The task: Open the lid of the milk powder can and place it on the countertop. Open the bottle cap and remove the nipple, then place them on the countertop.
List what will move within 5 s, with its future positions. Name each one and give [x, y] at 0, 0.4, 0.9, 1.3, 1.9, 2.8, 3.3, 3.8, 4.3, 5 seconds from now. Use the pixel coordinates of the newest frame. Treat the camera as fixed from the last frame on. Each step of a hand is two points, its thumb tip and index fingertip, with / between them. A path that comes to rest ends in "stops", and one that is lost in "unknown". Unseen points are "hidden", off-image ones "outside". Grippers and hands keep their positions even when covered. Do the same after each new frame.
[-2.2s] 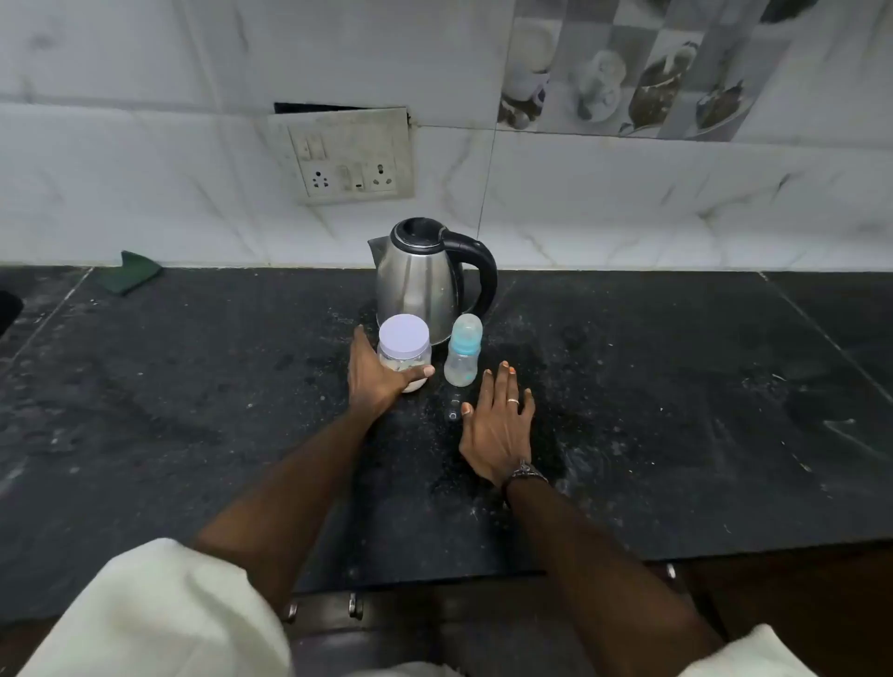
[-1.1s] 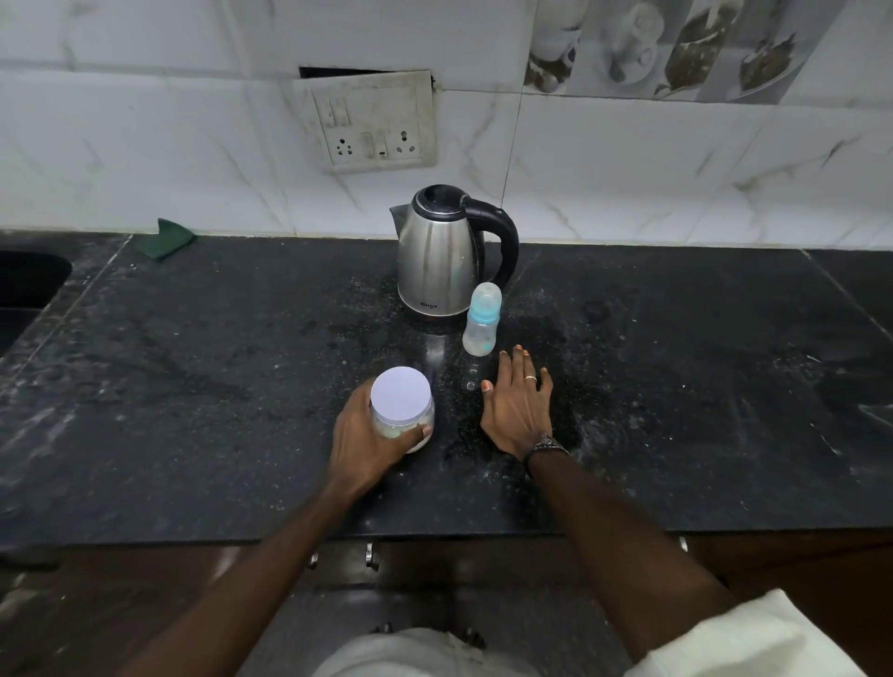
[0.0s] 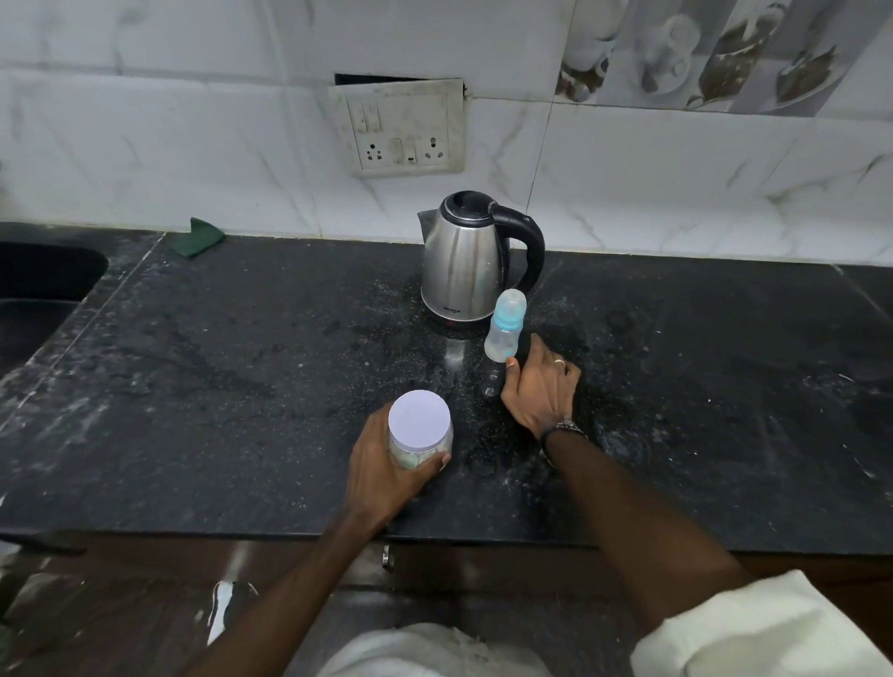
clear milk powder jar: [421, 437] [418, 440] [409, 452] [413, 450] [408, 455] [408, 456] [410, 454] [414, 446] [418, 438] [417, 439]
lavender jar lid: [419, 419] [414, 420] [397, 412] [392, 411] [397, 425] [392, 430] [386, 418] [418, 415] [481, 450] [477, 458]
left hand: [445, 456]/[400, 404] [447, 458]/[399, 403] [445, 462]/[402, 428] [445, 461]/[402, 411] [443, 468]/[399, 421] stops
right hand: [513, 365]/[536, 341] [508, 333]/[526, 321] [371, 422]/[422, 405] [379, 429]/[406, 404] [413, 451]/[405, 413] [400, 435]/[385, 411] [368, 420]/[409, 405] [439, 444]/[403, 415] [489, 483]/[503, 477] [479, 422]/[503, 409]

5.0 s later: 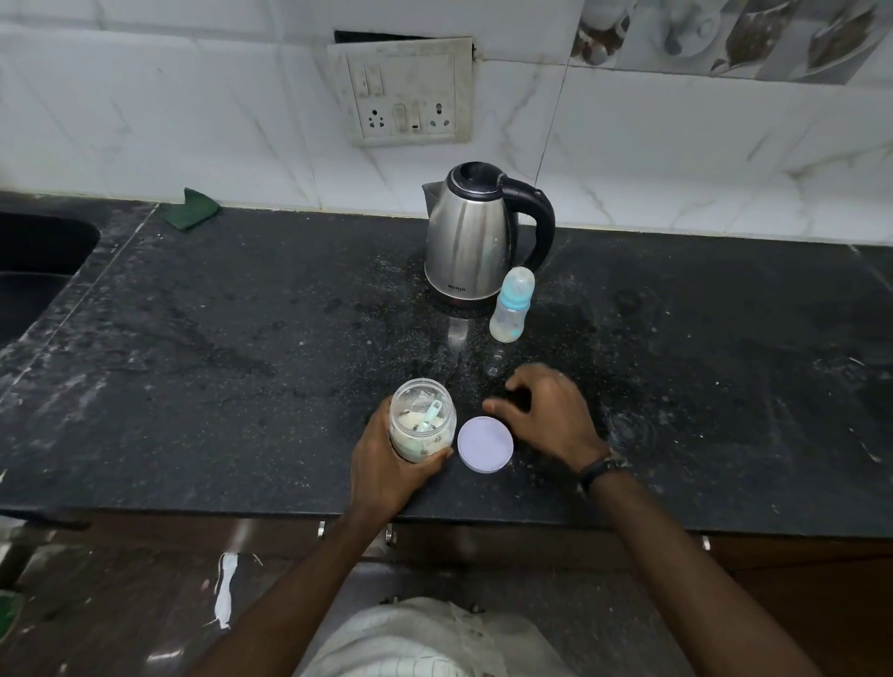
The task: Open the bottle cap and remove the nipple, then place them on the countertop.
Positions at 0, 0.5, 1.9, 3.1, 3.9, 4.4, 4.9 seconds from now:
clear baby bottle: [508, 322] [507, 322] [545, 442] stops
clear bottle cap: [519, 281] [517, 280] [566, 409] hidden [638, 411] [635, 430] [641, 427]
bottle nipple with blue ring: [515, 299] [511, 297] [558, 425] hidden [561, 420] stops
left hand: [452, 454]/[409, 400] [452, 454]/[408, 400] [476, 465]/[393, 391] [569, 445]/[548, 402] stops
right hand: [485, 404]/[509, 391] [494, 312]/[530, 261] [543, 438]/[564, 398] [538, 383]/[574, 407] [622, 428]/[659, 380] [618, 451]/[661, 400] [574, 395]/[598, 391]

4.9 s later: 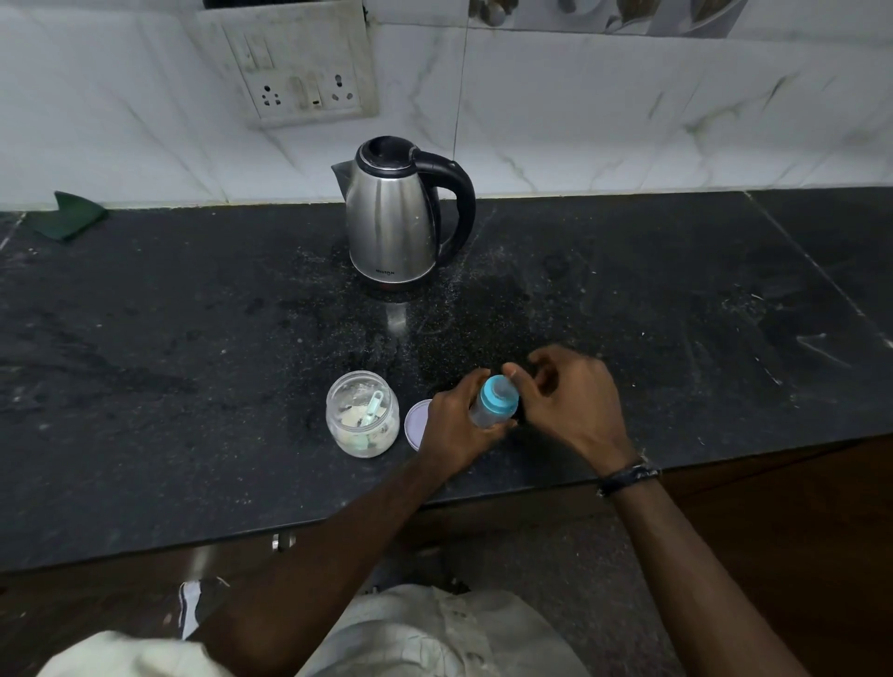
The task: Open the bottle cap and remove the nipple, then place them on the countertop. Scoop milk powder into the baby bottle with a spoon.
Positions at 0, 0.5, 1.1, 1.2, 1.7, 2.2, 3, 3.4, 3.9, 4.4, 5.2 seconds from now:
clear baby bottle: [487, 410] [479, 407] [485, 406] [485, 406] [480, 407] [491, 400] [493, 400] [495, 403] [464, 426] stops
bottle nipple with blue ring: [500, 394] [498, 390] [502, 397] [500, 397] [493, 388] [558, 376] [532, 409] [529, 417] [521, 422] stops
left hand: [515, 418]/[489, 371] [502, 410]/[482, 370] [514, 416]/[490, 375] [515, 416]/[491, 377] [511, 420]/[488, 372] [515, 421]/[484, 373] [519, 423]/[484, 374] [522, 428]/[483, 367] [517, 433]/[457, 349] [395, 417]/[272, 351] [402, 435]/[358, 382]
right hand: [509, 366]/[532, 358] [479, 385]/[516, 385] [509, 414]/[486, 398] [508, 420]/[467, 395] [479, 395]/[498, 375] [545, 395]/[550, 362] [522, 413]/[548, 385] [537, 394]/[559, 375] [534, 335]/[548, 329] [380, 378]/[367, 374] [362, 374]/[360, 375]

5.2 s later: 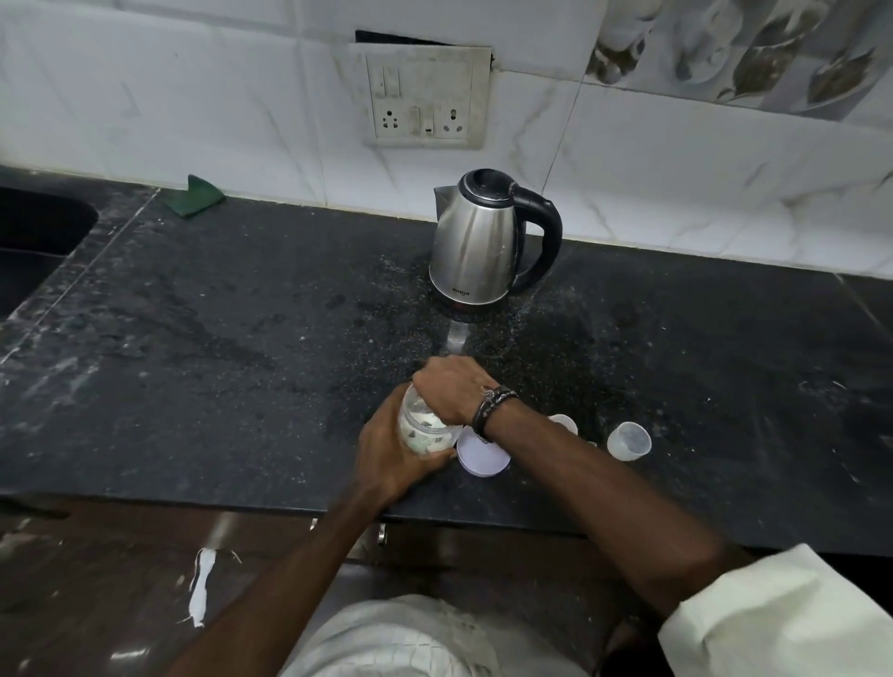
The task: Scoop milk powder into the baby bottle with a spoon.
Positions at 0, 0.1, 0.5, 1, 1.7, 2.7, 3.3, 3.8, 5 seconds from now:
clear baby bottle: [557, 429] [557, 429] [557, 429] [557, 429] [557, 429] [557, 429] [557, 429] [557, 429] [587, 445]
pale green measuring spoon: [432, 420] [432, 420] [431, 421] [429, 420] [426, 420] [435, 415] [438, 414] [469, 390] [590, 426]
left hand: [458, 449]/[425, 389] [459, 448]/[426, 386] [464, 460]/[424, 382] [459, 467]/[411, 382] [457, 468]/[419, 392] [453, 466]/[413, 394] [454, 468]/[413, 394] [465, 457]/[383, 354] [576, 459]/[544, 375]
right hand: [432, 383]/[427, 384] [438, 386]/[432, 384] [454, 409]/[467, 410] [447, 405]/[466, 410] [435, 411]/[452, 426] [455, 401]/[469, 413] [464, 400]/[476, 413] [501, 382]/[502, 392] [619, 418]/[626, 434]

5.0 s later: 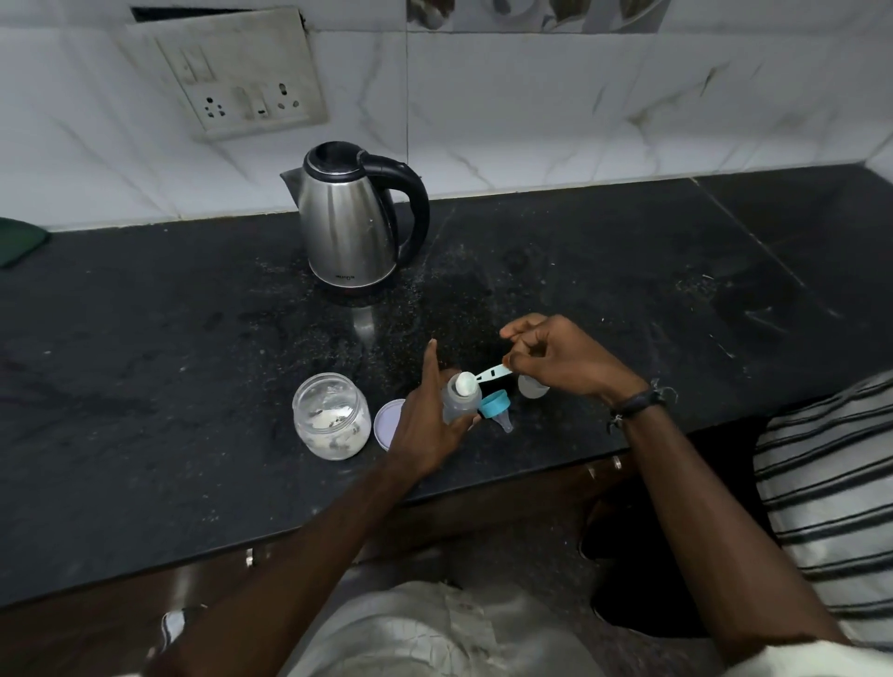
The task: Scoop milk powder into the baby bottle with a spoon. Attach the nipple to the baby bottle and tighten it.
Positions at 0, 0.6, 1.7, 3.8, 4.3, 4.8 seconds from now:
pale green measuring spoon: [483, 377] [462, 384] hidden [328, 409] stops
left hand: [483, 411]/[435, 339] [476, 410]/[438, 352] [477, 411]/[446, 359] stops
right hand: [509, 362]/[516, 376] [461, 375]/[477, 370] [459, 385]/[477, 376] [399, 301]/[398, 308] [520, 385]/[518, 350] [520, 401]/[522, 360]

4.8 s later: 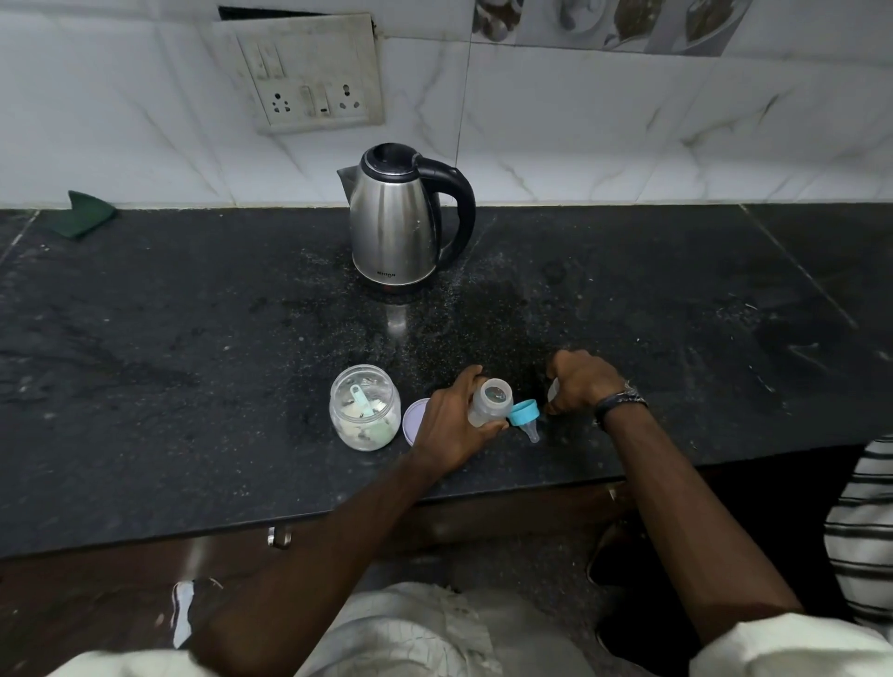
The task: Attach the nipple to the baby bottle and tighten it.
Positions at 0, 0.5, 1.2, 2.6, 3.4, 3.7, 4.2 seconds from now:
bottle nipple with blue ring: [525, 417] [525, 417] [525, 417] [527, 391] [503, 383] [491, 389] [488, 385]
right hand: [550, 413]/[555, 372] [553, 405]/[557, 373] [551, 397]/[550, 366] [516, 413]/[537, 383] [509, 405]/[501, 369] [497, 400]/[483, 369] [474, 389]/[502, 363]

